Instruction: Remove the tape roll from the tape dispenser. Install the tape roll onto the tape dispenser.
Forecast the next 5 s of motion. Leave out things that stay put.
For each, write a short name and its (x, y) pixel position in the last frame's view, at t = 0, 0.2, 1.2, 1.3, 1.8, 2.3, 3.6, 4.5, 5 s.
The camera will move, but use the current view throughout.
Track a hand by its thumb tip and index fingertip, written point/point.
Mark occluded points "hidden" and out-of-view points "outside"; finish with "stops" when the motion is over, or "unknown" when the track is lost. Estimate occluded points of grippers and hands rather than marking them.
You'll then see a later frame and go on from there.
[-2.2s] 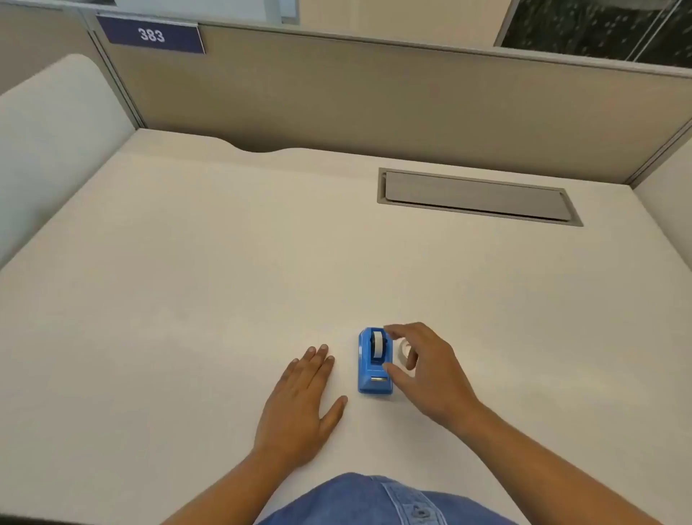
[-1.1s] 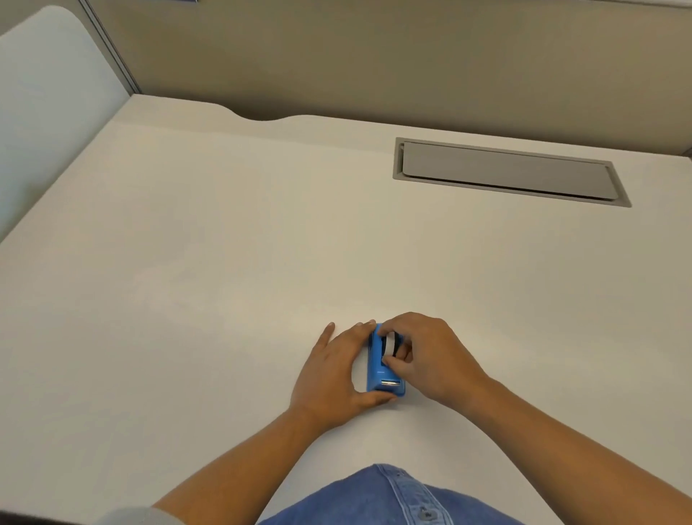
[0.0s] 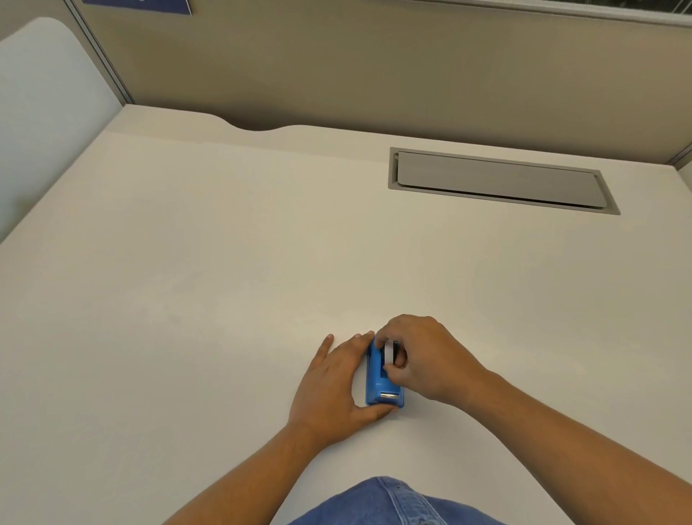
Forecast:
thin white tape roll: (389, 352) (390, 352) (379, 337) (385, 344) (406, 379) (406, 428) (423, 415) (462, 372) hidden
black tape spindle: (383, 354) (395, 353) (386, 338) (391, 345) (398, 380) (395, 431) hidden (371, 421) (380, 414)
left hand: (400, 400)/(375, 329) (403, 404)/(380, 332) (404, 402)/(381, 340) (404, 403)/(381, 332) (403, 390)/(378, 344) (425, 454)/(401, 410) (387, 406)/(364, 427) (366, 390)/(370, 395) (378, 389)/(365, 409)
right hand: (392, 363)/(375, 349) (391, 363)/(376, 350) (380, 352)/(371, 339) (385, 357)/(374, 344) (403, 399)/(395, 381) (402, 478)/(387, 400) (409, 441)/(415, 395) (458, 383)/(462, 355) (406, 413)/(414, 378)

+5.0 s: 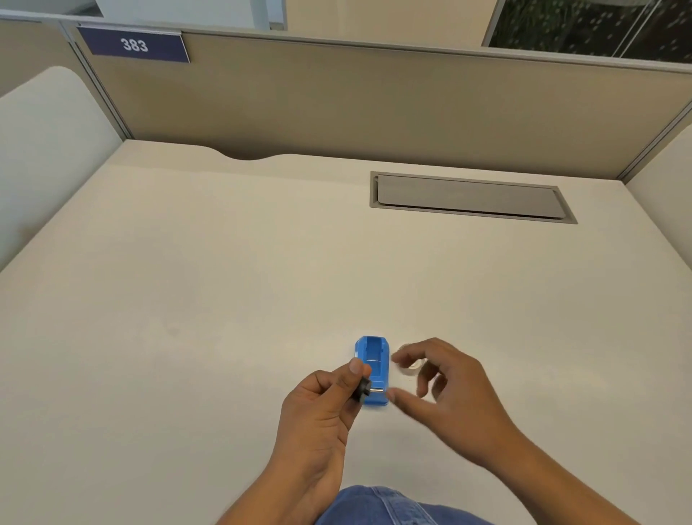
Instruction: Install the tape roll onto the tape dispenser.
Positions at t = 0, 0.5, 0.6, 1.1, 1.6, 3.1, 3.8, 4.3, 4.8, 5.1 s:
thicker beige tape roll: (409, 365) hidden hidden hidden (411, 356) (396, 386) (382, 388) (382, 381) (384, 358) (380, 349)
black tape spindle: (362, 389) (364, 372) (367, 370) (364, 376) (361, 367) (380, 384) (374, 387) (375, 380) (378, 358) (375, 347)
left hand: (359, 367)/(349, 387) (342, 353)/(366, 371) (344, 354)/(360, 367) (360, 386)/(364, 358) (361, 381)/(357, 356) (388, 406)/(378, 383) (374, 402)/(375, 384) (377, 392)/(375, 376) (368, 360)/(377, 353) (367, 345)/(372, 340)
right hand: (387, 393)/(393, 363) (364, 390)/(366, 363) (369, 389)/(371, 364) (376, 395)/(367, 359) (413, 364)/(401, 327) (392, 415)/(393, 359) (384, 415)/(392, 375) (390, 388)/(388, 377) (393, 355)/(386, 355) (387, 350)/(383, 344)

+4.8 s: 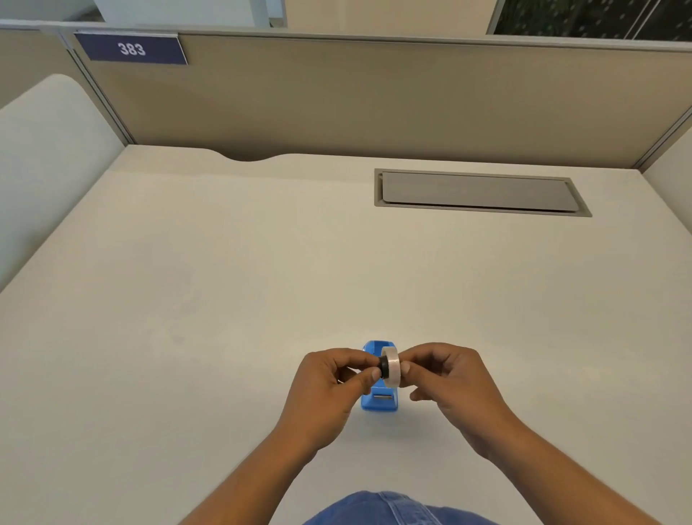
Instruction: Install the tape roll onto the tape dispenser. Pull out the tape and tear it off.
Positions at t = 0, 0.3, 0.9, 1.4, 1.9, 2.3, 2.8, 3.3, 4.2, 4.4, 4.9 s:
black tape spindle: (385, 367) (383, 354) (378, 355) (378, 355) (377, 355) (375, 361) (377, 358) (377, 360) hidden hidden hidden
left hand: (375, 369)/(384, 362) (373, 352)/(379, 347) (371, 354)/(375, 348) (365, 352)/(365, 347) (395, 417)/(370, 336) (388, 400)/(369, 336) (388, 400)/(369, 336) (388, 399)/(369, 335) (363, 376)/(375, 367) (361, 383)/(376, 369) (362, 376)/(374, 366)
right hand: (400, 363)/(394, 364) (395, 357)/(390, 351) (394, 357)/(390, 353) (398, 364)/(391, 349) (381, 369)/(374, 337) (379, 367)/(369, 340) (381, 362)/(372, 345) (383, 366)/(372, 340) (381, 370)/(373, 339) (380, 373)/(374, 339) (381, 378)/(378, 344)

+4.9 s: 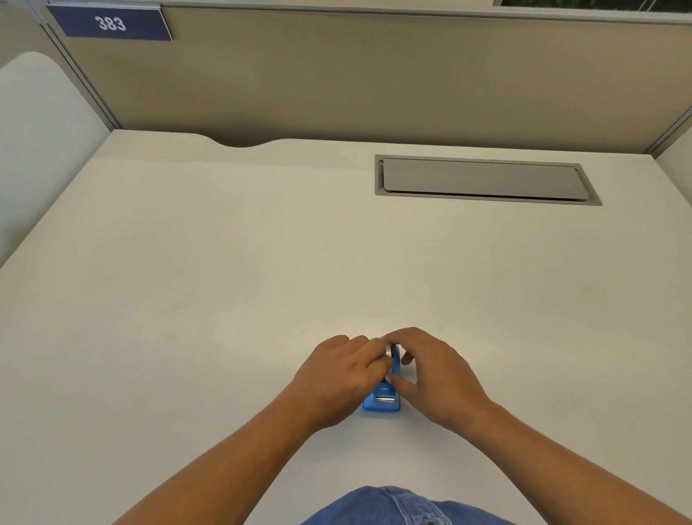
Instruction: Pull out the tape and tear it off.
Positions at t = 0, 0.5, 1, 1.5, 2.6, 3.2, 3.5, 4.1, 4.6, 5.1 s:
left hand: (363, 376)/(376, 366) (359, 368)/(369, 354) (359, 359)/(366, 360) (362, 354)/(371, 353) (384, 343)/(384, 344) (384, 381)/(379, 334) (381, 409)/(377, 323) (378, 406)/(370, 326) stops
right hand: (383, 378)/(380, 343) (378, 379)/(380, 342) (378, 370)/(378, 339) (376, 371)/(377, 349) (392, 353)/(388, 344) (389, 356)/(386, 357) (394, 367)/(390, 372) (391, 378)/(387, 386) (390, 397)/(389, 402) (390, 424)/(393, 422)

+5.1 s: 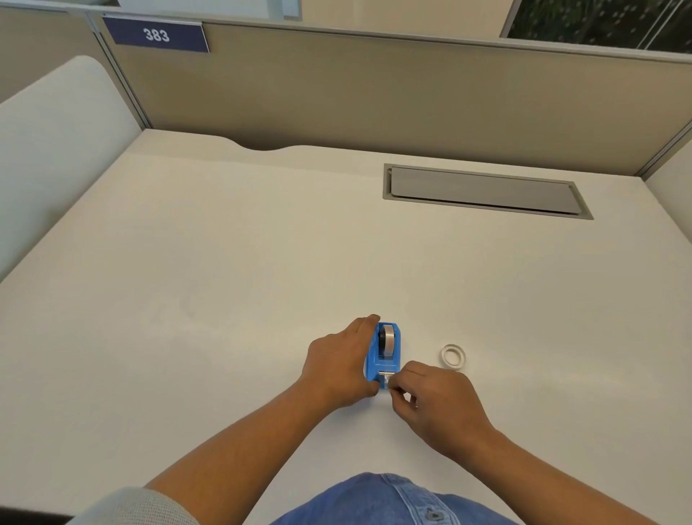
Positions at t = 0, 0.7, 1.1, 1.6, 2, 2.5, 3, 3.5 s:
right hand: (390, 396)/(392, 395) (384, 397)/(393, 393) (395, 404)/(397, 401) (405, 377)/(404, 369) (377, 375)/(391, 368) (382, 378)/(395, 372) (382, 395)/(396, 374) (387, 383)/(395, 373)

